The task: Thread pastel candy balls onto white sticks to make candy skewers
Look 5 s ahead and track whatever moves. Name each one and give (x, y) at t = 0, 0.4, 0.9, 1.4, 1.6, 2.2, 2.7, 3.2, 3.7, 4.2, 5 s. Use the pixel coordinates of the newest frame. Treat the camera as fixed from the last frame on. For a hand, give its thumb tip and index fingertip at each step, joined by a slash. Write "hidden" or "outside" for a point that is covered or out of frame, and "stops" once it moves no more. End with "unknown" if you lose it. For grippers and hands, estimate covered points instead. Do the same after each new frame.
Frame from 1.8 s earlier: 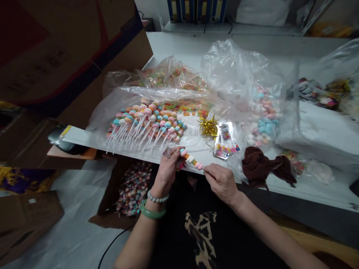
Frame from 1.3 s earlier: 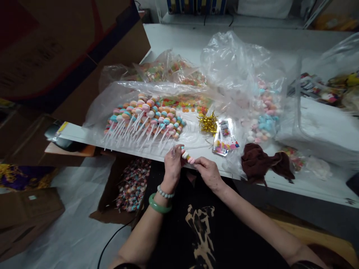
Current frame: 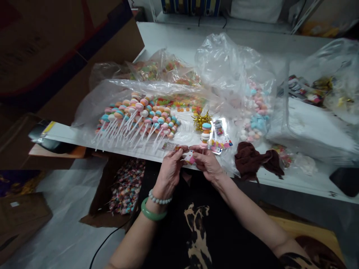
pastel candy skewer: (205, 137) (195, 141) (190, 144) (188, 138) (189, 137) (200, 151) (194, 157) (192, 160) (192, 160) (188, 162) (178, 150)
clear printed candy wrapper: (181, 152) (180, 154) (183, 155) (183, 153) (183, 152) (171, 149) (173, 149) (168, 149) (167, 150) (173, 152) (175, 148)
left hand: (184, 149)/(186, 148) (178, 146)/(176, 150) (185, 150)/(185, 154) (187, 150)/(186, 152) (186, 148)/(183, 150) (169, 142)/(171, 148) (170, 142)/(173, 147) (171, 146)/(169, 147) (174, 148)/(173, 149) (179, 151)/(180, 152) (172, 143)/(173, 140)
right hand: (193, 154)/(193, 150) (189, 154)/(193, 157) (190, 153)/(192, 158) (189, 151)/(191, 154) (189, 149)/(192, 155) (209, 164)/(204, 164) (207, 167)/(202, 170) (209, 168)/(204, 171) (206, 168)/(202, 171) (198, 174)/(198, 175) (191, 162)/(190, 163)

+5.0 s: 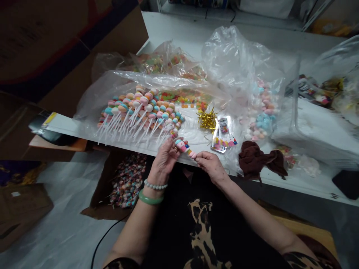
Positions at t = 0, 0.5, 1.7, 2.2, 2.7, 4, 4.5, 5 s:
pastel candy skewer: (183, 146) (181, 147) (176, 139) (174, 140) (178, 146) (178, 135) (188, 133) (189, 130)
clear printed candy wrapper: (179, 144) (179, 146) (176, 139) (174, 140) (178, 146) (178, 135) (188, 133) (189, 130)
gold twist tie: hidden hidden hidden hidden hidden (201, 130) (185, 142) (184, 140)
left hand: (177, 139)/(178, 136) (177, 140)/(178, 141) (188, 145)/(183, 146) (187, 144)/(189, 148) (192, 149)/(196, 145) (179, 141)/(177, 149) (186, 140)/(183, 148) (188, 140)/(184, 151)
right hand: (195, 159)/(194, 160) (193, 159)/(193, 159) (192, 154)/(190, 155) (194, 158)/(188, 159) (190, 151)/(187, 161) (199, 133)/(198, 135) (189, 147)/(181, 141) (187, 144)/(190, 146)

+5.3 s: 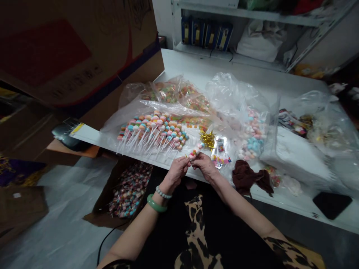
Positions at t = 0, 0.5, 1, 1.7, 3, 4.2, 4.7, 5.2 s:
pastel candy skewer: (195, 153) (187, 162) (178, 171) hidden hidden hidden hidden hidden
clear printed candy wrapper: (195, 153) (187, 162) (178, 171) hidden hidden hidden hidden hidden
pastel candy skewer: hidden hidden hidden hidden (177, 139) (188, 159) (185, 146) (192, 141)
clear printed candy wrapper: hidden hidden hidden hidden (165, 164) (181, 153) stops
left hand: (190, 156)/(188, 165) (182, 179)/(176, 182) (179, 160)/(187, 172) unknown
right hand: (192, 163)/(191, 159) (185, 181)/(187, 183) (182, 165)/(187, 167) (202, 159)/(199, 160) (170, 143)/(172, 147) (194, 172)/(195, 176) (191, 160)/(190, 159) (197, 152)/(196, 154)

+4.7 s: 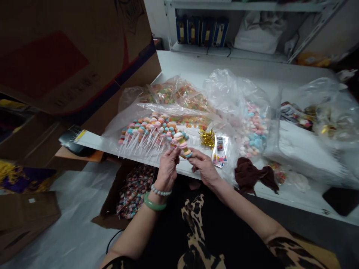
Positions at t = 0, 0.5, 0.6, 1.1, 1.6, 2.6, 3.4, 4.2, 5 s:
pastel candy skewer: (184, 146) (191, 140) (196, 144) (192, 153) (187, 143) (189, 153) (191, 154) (183, 158) (179, 156)
left hand: (180, 147)/(180, 147) (177, 145)/(176, 148) (172, 144)/(172, 147) (168, 142)/(171, 142) (181, 151)/(182, 151) (169, 142)/(172, 144) (175, 148)/(176, 149) (177, 150)/(178, 153) (176, 150)/(177, 154)
right hand: (190, 160)/(189, 159) (196, 152)/(195, 154) (200, 156)/(200, 158) (203, 164)/(201, 166) (193, 158)/(193, 159) (201, 164)/(199, 166) (204, 164)/(202, 166) (192, 171)/(195, 170) (187, 167)/(189, 167)

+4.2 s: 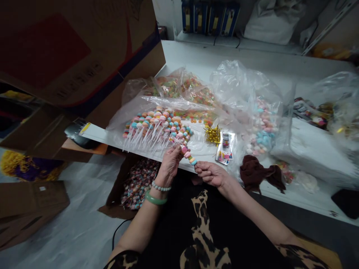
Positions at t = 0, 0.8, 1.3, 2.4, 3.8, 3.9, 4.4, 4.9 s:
pastel candy skewer: (187, 154) (184, 152) (184, 152) (183, 150) (183, 148) (180, 148) (176, 147) (178, 150)
left hand: (181, 146)/(183, 149) (181, 146)/(182, 150) (176, 143)/(179, 145) (189, 150)/(188, 152) (192, 155)/(192, 161) (193, 157)/(192, 164) (190, 150)/(189, 153) (189, 152)/(192, 151)
right hand: (197, 168)/(199, 166) (191, 163)/(194, 163) (195, 159)/(194, 161) (193, 161)/(194, 163) (195, 158)/(195, 162) (195, 156)/(194, 160) (193, 160)/(191, 163) (192, 151)/(192, 151)

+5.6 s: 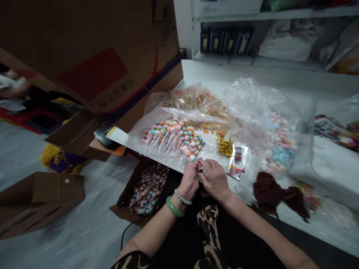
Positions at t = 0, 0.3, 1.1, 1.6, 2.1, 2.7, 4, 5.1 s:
pastel candy skewer: (189, 154) (197, 155) (200, 157) (202, 156) (205, 158) (203, 157) (213, 164) (192, 184)
clear printed candy wrapper: (189, 154) (197, 155) (200, 157) (202, 156) (205, 158) (203, 157) (213, 164) (192, 184)
gold twist tie: hidden hidden hidden (226, 151) (203, 164) (198, 164) (203, 172) (198, 171)
left hand: (200, 159)/(201, 163) (207, 164)/(209, 163) (197, 166)/(195, 172) (200, 165)/(197, 168) (205, 164)/(201, 168) (201, 162)/(196, 169) (203, 172)/(200, 178) (195, 173)/(202, 181)
right hand: (202, 169)/(200, 166) (205, 166)/(203, 173) (229, 154)/(226, 155) (228, 153)/(226, 153) (205, 166)/(203, 166) (202, 167)/(199, 163) (201, 175)/(198, 166) (200, 174)/(204, 175)

